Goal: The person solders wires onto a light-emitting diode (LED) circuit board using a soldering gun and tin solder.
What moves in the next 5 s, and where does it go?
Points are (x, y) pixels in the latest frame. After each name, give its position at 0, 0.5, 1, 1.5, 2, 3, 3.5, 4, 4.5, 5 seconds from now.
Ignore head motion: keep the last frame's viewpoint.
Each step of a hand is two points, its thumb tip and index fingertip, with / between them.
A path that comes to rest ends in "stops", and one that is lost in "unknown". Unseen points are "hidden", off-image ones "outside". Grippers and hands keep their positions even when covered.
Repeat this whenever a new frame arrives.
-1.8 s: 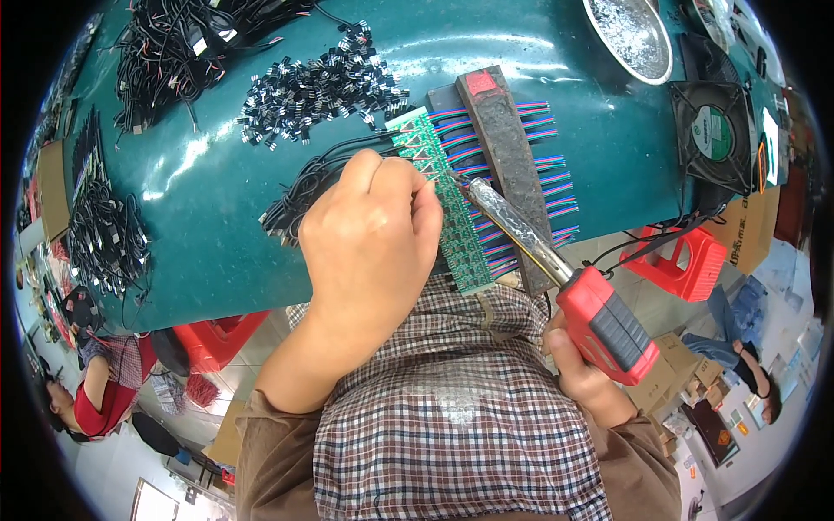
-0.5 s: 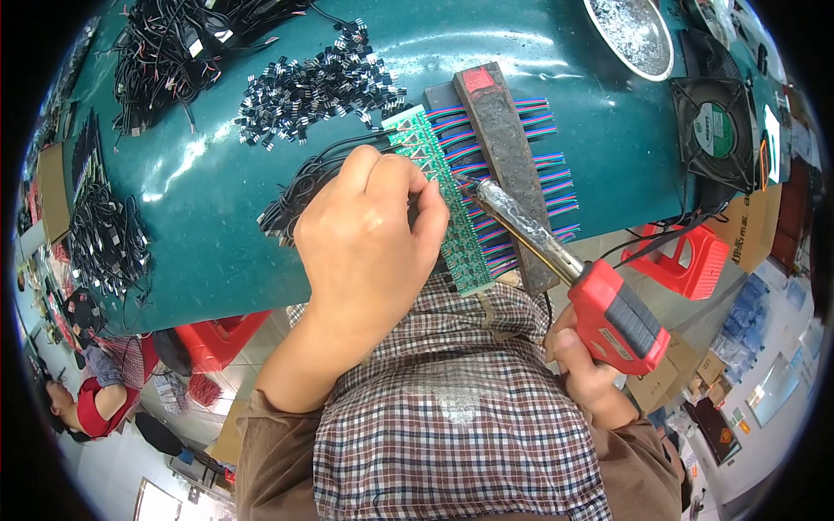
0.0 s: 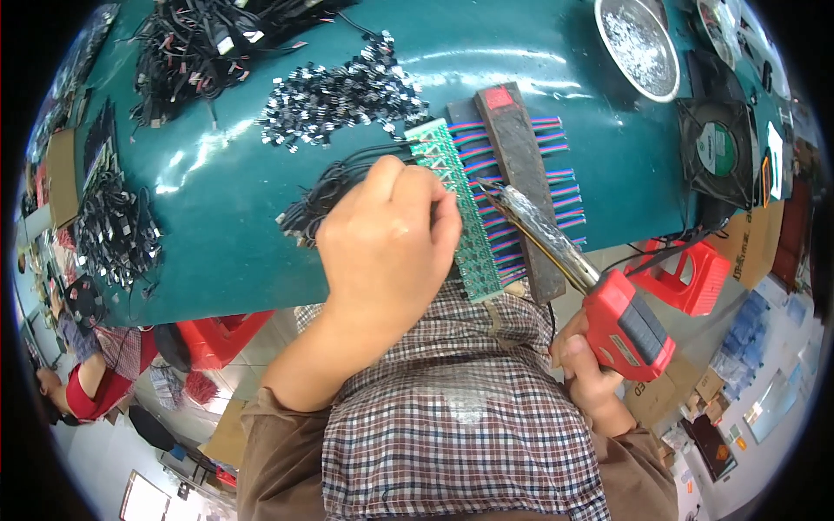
red soldering gun: (607, 298) (616, 291) (617, 290) (615, 293) (614, 287) (607, 235) (616, 234) (616, 242) (608, 253) (630, 279)
coiled black USB cable: (434, 212) (358, 248) stops
coiled black USB cable: hidden hidden (250, 10) (377, 240) (404, 255) (441, 302) (444, 300) (444, 304) (450, 322) (406, 231)
left hand: (443, 203)/(430, 204) (195, 116)/(188, 114) (124, 82)/(125, 80) (395, 231)/(400, 224) (438, 244)/(438, 235) (490, 307)/(482, 299) (487, 300)/(482, 295) (485, 303)/(481, 298) (481, 334)/(481, 324) (441, 223)/(438, 216)
right hand: (566, 340)/(568, 339) (579, 329)/(578, 328) (576, 331)/(579, 330) (574, 331)/(573, 336) (561, 334)/(570, 327) (509, 314)/(540, 278) (511, 313)/(538, 284) (520, 309)/(550, 276) (512, 324)/(519, 313) (556, 348)/(581, 303)

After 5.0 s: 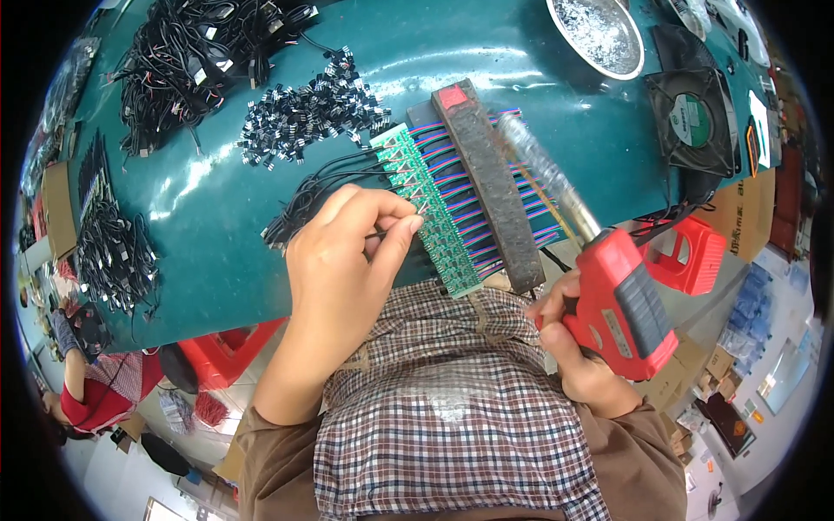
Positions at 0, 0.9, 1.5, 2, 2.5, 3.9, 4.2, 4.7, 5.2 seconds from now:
red soldering gun: (609, 259) (565, 296) (575, 298) (573, 303) (569, 303) (604, 284) (601, 282) (602, 272) (600, 215)
coiled black USB cable: (379, 233) (390, 217) (393, 215) (391, 218) (392, 220) (344, 258) stops
coiled black USB cable: hidden hidden hidden hidden hidden hidden (180, 92) (352, 225) (464, 293)
left hand: (411, 222)/(407, 215) (408, 208)/(403, 204) (406, 204)/(401, 199) (407, 209)/(402, 202) (405, 210)/(405, 203) (206, 106)/(200, 104) (182, 85)/(164, 90) (323, 223)/(350, 227) (456, 303)/(462, 311)
right hand: (539, 336)/(559, 288) (531, 339)/(540, 320) (535, 342)/(546, 324) (537, 346)/(546, 326) (534, 346)/(543, 326) (563, 324)/(566, 322) (565, 321)/(568, 312) (557, 319)/(560, 318) (507, 308)/(538, 261)

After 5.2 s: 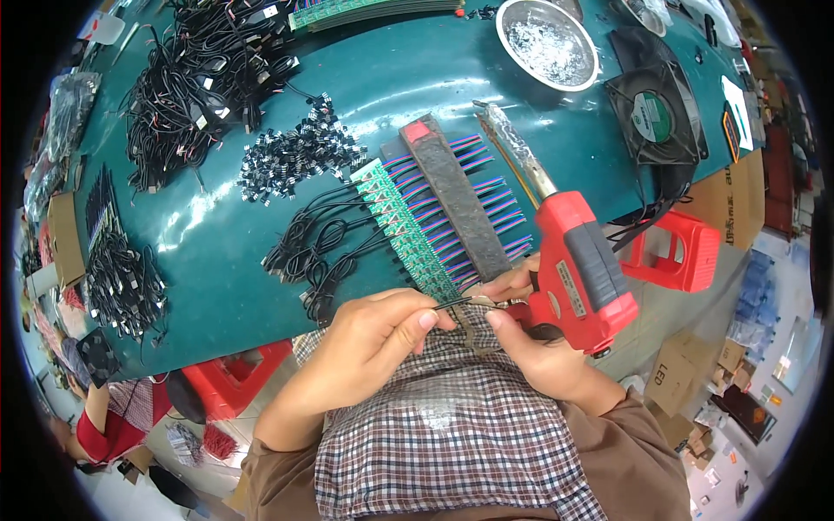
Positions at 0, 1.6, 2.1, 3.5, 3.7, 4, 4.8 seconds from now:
red soldering gun: (564, 220) (590, 288) (547, 316) (554, 313) (544, 313) (562, 310) (584, 300)
coiled black USB cable: (443, 306) (373, 259) (379, 260) (382, 260) stops
left hand: (434, 315)/(443, 324) (393, 248)/(383, 250) stops
right hand: (487, 318)/(508, 270) (531, 350)/(539, 308) (520, 357)/(526, 336) (523, 357)/(530, 344) (521, 353)/(527, 343) (526, 356)/(532, 341) (544, 343)/(558, 343)

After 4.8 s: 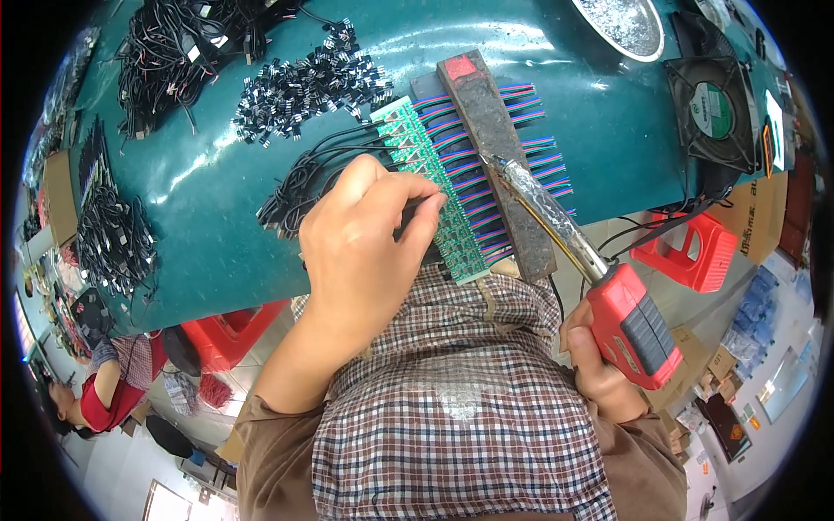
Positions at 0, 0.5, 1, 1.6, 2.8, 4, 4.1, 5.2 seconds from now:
red soldering gun: (616, 290) (625, 285) (625, 283) (622, 287) (624, 294) (607, 302) (596, 308) (582, 308)
coiled black USB cable: (408, 215) (421, 216) (427, 214) (399, 221) (415, 225) (394, 210) (400, 212) (409, 217)
left hand: (430, 202)/(423, 196) (444, 201)/(438, 195) (444, 201)/(438, 199) (417, 212)/(419, 198) (412, 205)/(421, 192) (419, 208)/(404, 204) stops
right hand: (568, 331)/(581, 332) (573, 326)/(582, 330) (574, 323)/(585, 328) (574, 328)/(584, 332) (571, 337)/(584, 338) (558, 351)/(569, 333) (553, 352)/(563, 330) (549, 344)/(562, 324)

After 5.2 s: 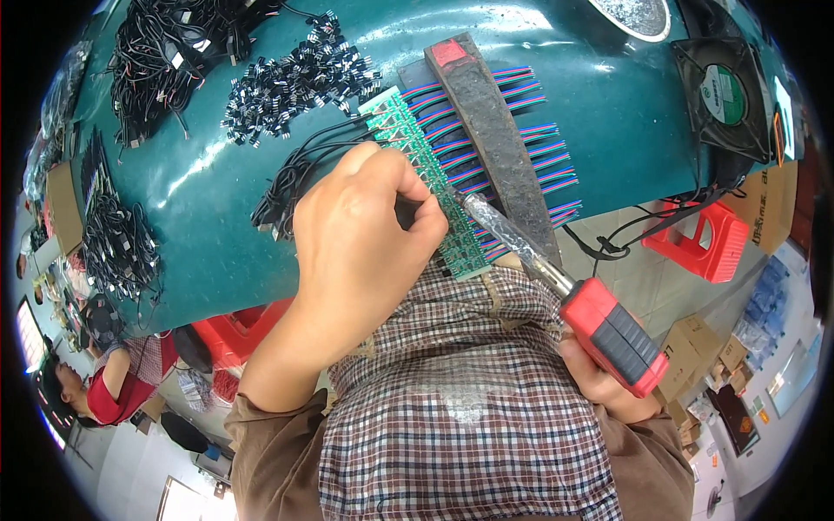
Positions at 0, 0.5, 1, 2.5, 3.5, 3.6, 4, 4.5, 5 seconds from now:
red soldering gun: (589, 303) (598, 301) (613, 293) (621, 260) (635, 251) (635, 253) (635, 274) (600, 197) (601, 175)
coiled black USB cable: (407, 211) (405, 210) (409, 209) (306, 259) stops
coiled black USB cable: hidden hidden hidden hidden (201, 190) (201, 190) (213, 186) (399, 301) (417, 316)
left hand: (418, 201)/(402, 198) (417, 201)/(404, 201) (418, 203)/(409, 200) (190, 109)/(171, 114) (225, 193)/(197, 170) (220, 193)/(194, 170) (226, 148)/(217, 145) (436, 301)/(435, 289) (463, 301)/(459, 290)
right hand: (555, 341)/(568, 321) (555, 343)/(567, 329) (561, 342)/(569, 318) (583, 307)/(585, 302) (590, 304)/(591, 295) (590, 305)/(591, 295) (585, 318)/(589, 309) (497, 310)/(523, 265) (492, 293)/(528, 241)

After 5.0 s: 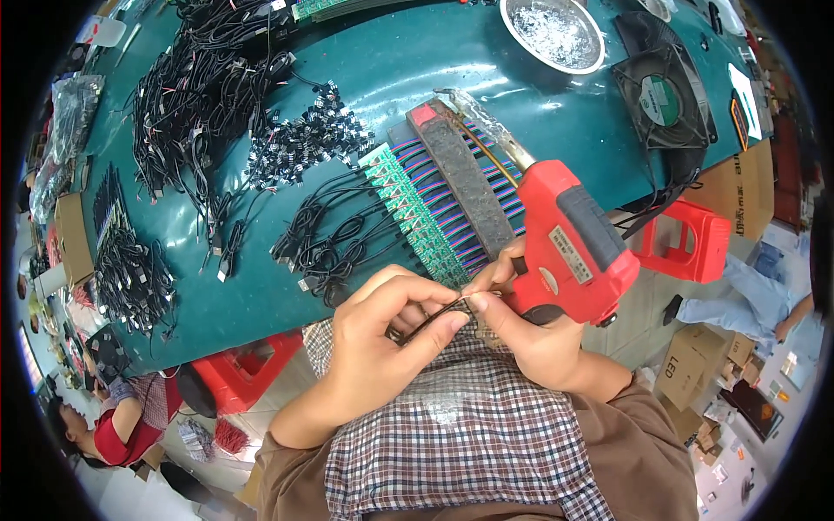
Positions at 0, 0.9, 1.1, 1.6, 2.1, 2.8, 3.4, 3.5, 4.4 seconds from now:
red soldering gun: (551, 193) (574, 310) (566, 313) (557, 309) (569, 312) (568, 313) (563, 310) (572, 309) (658, 192)
coiled black USB cable: (414, 326) (391, 263) (392, 262) (396, 258) (397, 259) (394, 265) stops
left hand: (452, 311)/(448, 301) (414, 241)/(403, 249) (415, 238)/(402, 248) (416, 237)/(404, 246) stops
right hand: (475, 302)/(498, 254) (539, 350)/(549, 328) (542, 342)/(551, 327) (541, 340)/(548, 324) (545, 343)/(554, 328) (544, 346)/(553, 325) (539, 342)/(547, 324) (541, 346)/(549, 328) (621, 236)/(626, 215)

